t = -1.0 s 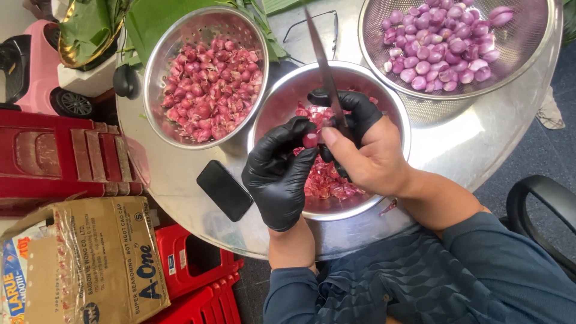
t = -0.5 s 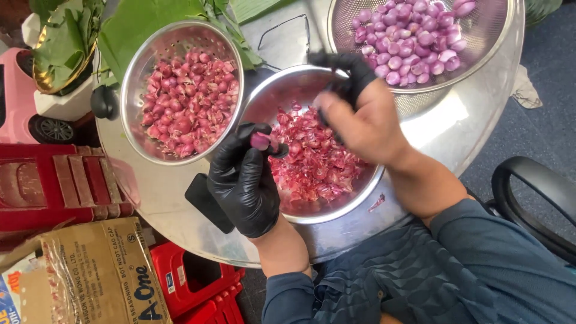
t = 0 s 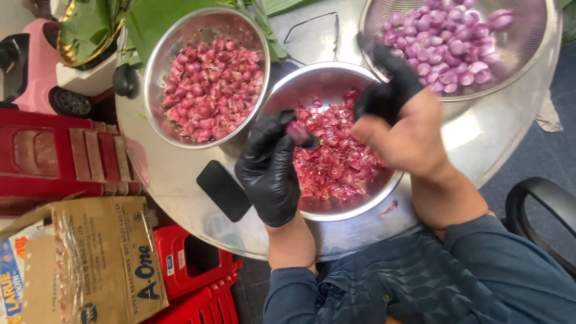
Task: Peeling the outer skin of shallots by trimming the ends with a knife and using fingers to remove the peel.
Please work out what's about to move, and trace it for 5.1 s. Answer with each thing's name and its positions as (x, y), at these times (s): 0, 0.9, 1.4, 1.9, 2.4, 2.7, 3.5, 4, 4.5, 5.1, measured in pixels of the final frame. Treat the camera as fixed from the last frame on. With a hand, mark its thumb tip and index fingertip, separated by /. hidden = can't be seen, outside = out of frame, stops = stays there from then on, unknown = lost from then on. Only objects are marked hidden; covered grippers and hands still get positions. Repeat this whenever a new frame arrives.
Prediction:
kitchen knife: (378, 67) (343, 96) (330, 105) (330, 103) (354, 75) (351, 93) (278, 149) (276, 142) (295, 113) (341, 106)
small purple shallot: (296, 132) (322, 140) (321, 140) (320, 137) (314, 139) (310, 140) (280, 138) (272, 136) (265, 135) hidden
left hand: (290, 136)/(288, 121) (319, 142)/(311, 131) (324, 143)/(308, 130) (320, 143)/(304, 121) (309, 144)/(304, 123) (314, 145)/(300, 124) (279, 145)/(271, 129) (277, 146)/(261, 127) (263, 145)/(256, 122) (328, 150)/(305, 117)
right hand: (348, 128)/(376, 44) (334, 134)/(337, 98) (341, 137)/(353, 91) (328, 141)/(341, 91) (338, 132)/(349, 86) (336, 138)/(341, 112) (322, 166)/(334, 181) (319, 163)/(323, 179) (331, 144)/(307, 115) (337, 128)/(330, 95)

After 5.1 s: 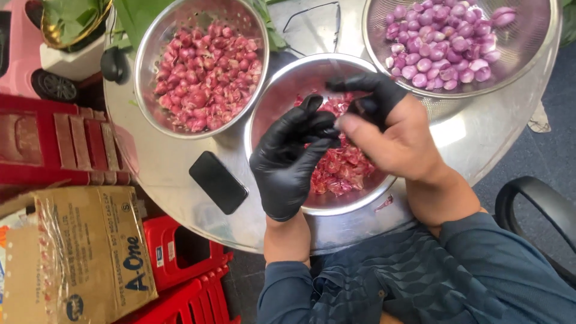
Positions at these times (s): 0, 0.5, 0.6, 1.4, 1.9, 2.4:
kitchen knife: (347, 97) (451, 19) (442, 29) (407, 52) (317, 93) (339, 76)
left hand: (331, 142)/(308, 107) (193, 101)/(191, 86) (199, 98)/(197, 83) (199, 83)/(182, 64) (245, 126)/(237, 110) (201, 83)/(208, 66)
right hand: (341, 119)/(335, 85) (415, 34)/(427, 36) (409, 56)/(421, 14) (387, 96)/(398, 35) (339, 148)/(333, 106) (348, 132)/(346, 83)

